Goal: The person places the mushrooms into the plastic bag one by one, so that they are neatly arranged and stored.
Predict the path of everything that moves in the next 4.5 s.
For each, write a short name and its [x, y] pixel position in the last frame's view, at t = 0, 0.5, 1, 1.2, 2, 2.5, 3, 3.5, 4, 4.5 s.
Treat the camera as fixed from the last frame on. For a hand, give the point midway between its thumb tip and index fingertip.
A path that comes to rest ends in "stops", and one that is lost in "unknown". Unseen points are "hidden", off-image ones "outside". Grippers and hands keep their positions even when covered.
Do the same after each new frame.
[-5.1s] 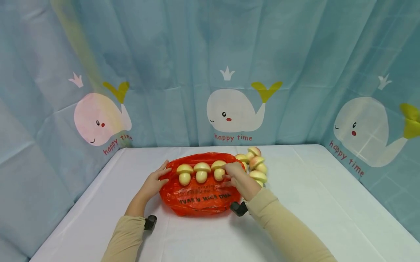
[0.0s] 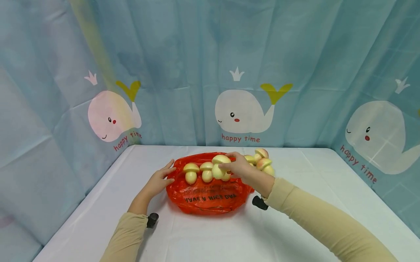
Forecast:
pale yellow toy mushroom: [220, 167] [206, 172] [196, 183] [193, 187] [189, 191] [191, 191] stops
right hand: [218, 161] [202, 167] [191, 179] [189, 182] [185, 186] [188, 185] [199, 175] [225, 163] [246, 157] [258, 157]

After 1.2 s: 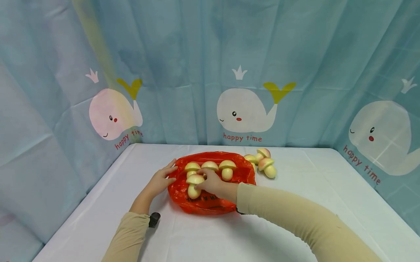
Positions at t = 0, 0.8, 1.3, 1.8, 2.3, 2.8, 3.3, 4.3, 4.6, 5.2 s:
right hand: [190, 182] [186, 185] [189, 184] [201, 175] [227, 163] [248, 156] [260, 157] [262, 160] [263, 161] [266, 160]

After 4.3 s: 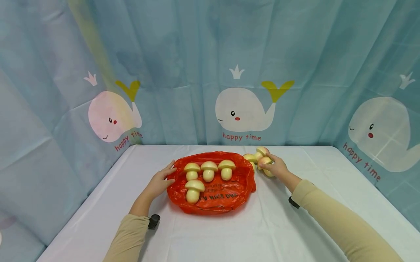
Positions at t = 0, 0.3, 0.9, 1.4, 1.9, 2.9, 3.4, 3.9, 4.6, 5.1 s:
yellow toy mushroom with pink-blushed cap: [266, 166] [267, 167] [270, 165] [272, 164] [266, 164] [242, 170] [227, 181] [217, 191] [210, 191] [210, 190]
right hand: [261, 159] [262, 160] [265, 159] [267, 158] [264, 158] [240, 164] [226, 174] [213, 185] [205, 183] [207, 182]

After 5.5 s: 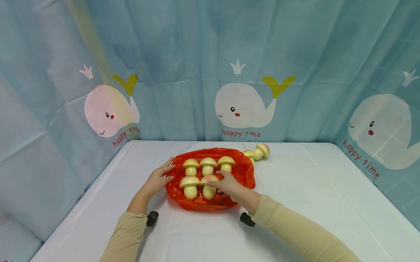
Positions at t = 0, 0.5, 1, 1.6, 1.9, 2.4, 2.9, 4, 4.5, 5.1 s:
yellow toy mushroom with pink-tipped cap: [261, 151] [261, 151] [261, 151] [261, 151] [261, 151] [261, 151] [261, 151] [270, 153] [272, 151] [266, 151]
right hand: [208, 179] [223, 170] [242, 158] [253, 149] [257, 147] [261, 145] [258, 144] [269, 148] [271, 146] [265, 145]

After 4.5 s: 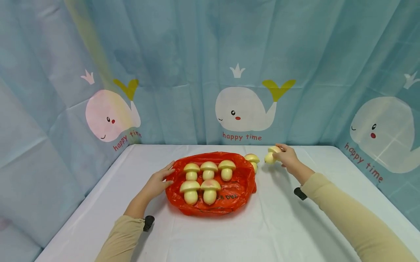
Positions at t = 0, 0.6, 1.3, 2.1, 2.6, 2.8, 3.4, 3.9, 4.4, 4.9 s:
yellow toy mushroom with pink-tipped cap: [273, 154] [267, 154] [253, 161] [234, 183] [230, 188] stops
right hand: [272, 149] [266, 149] [250, 155] [227, 178] [225, 182] [224, 185] [223, 185] [225, 182] [241, 165] [249, 154]

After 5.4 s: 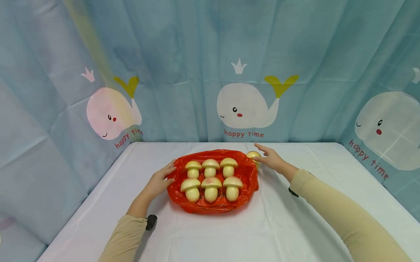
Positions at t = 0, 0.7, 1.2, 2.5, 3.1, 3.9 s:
pale yellow toy mushroom: [254, 158] [254, 158] [255, 160] [253, 158] [243, 168] hidden
right hand: [250, 151] [249, 155] [252, 154] [250, 151] [239, 162] unknown

